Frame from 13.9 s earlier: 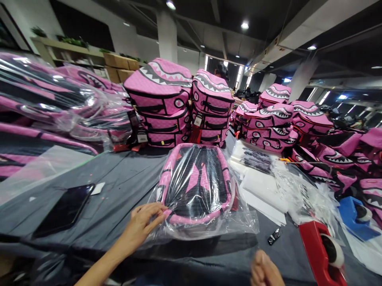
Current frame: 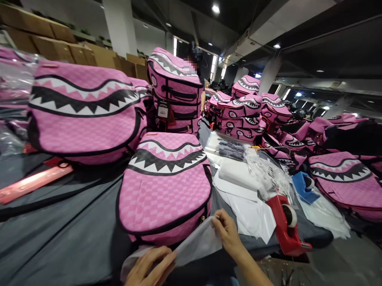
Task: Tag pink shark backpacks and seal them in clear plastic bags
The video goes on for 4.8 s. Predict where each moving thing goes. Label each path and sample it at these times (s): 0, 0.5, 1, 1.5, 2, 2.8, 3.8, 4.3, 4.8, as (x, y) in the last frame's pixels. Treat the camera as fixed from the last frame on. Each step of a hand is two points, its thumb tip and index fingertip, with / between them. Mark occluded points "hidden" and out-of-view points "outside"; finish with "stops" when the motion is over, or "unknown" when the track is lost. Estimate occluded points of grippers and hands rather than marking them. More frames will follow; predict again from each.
pink shark backpack: (167, 187) (167, 187) (169, 187) (170, 188) (167, 176) (164, 182) (168, 192) (168, 192) (164, 193)
white wrapping paper strip: (190, 247) (191, 239) (178, 253) (177, 254) (178, 233) (170, 248) (180, 259) stops
right hand: (213, 218)/(214, 224) (208, 215)/(208, 214) (193, 243)/(198, 234) (192, 245)/(197, 233) (194, 221)/(203, 208) (199, 236)/(194, 233) (199, 244)/(194, 233) (196, 235)/(198, 239) (197, 235)/(202, 237)

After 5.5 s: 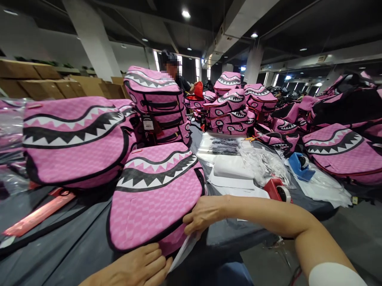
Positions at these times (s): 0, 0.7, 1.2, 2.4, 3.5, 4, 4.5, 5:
pink shark backpack: (158, 197) (159, 197) hidden (163, 189) hidden hidden (167, 183) (168, 183)
white wrapping paper strip: (184, 251) (179, 261) hidden (179, 244) hidden hidden (204, 215) (203, 213)
right hand: (192, 233)/(191, 232) (198, 236)/(199, 236) (209, 230)/(209, 228) (190, 240)/(196, 235) (298, 208)/(296, 210) (299, 212)/(301, 220) (231, 227)/(229, 237) (200, 226)/(201, 233)

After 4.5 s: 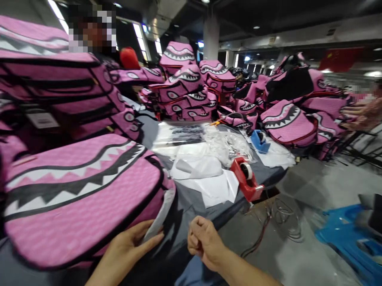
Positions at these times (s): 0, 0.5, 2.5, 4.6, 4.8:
pink shark backpack: (84, 199) (88, 199) (102, 198) (10, 246) (10, 246)
white wrapping paper strip: (160, 217) (160, 215) (152, 231) outside outside
white wrapping paper sheet: hidden hidden hidden (185, 224) (179, 253)
left hand: (161, 234)/(161, 225) (158, 230)/(160, 224) (54, 238)/(43, 234) (183, 252)/(178, 223) unknown
right hand: (192, 219)/(194, 228) (156, 231)/(161, 236) (167, 191)/(161, 178) (186, 226)/(185, 233) (170, 269)/(180, 244)

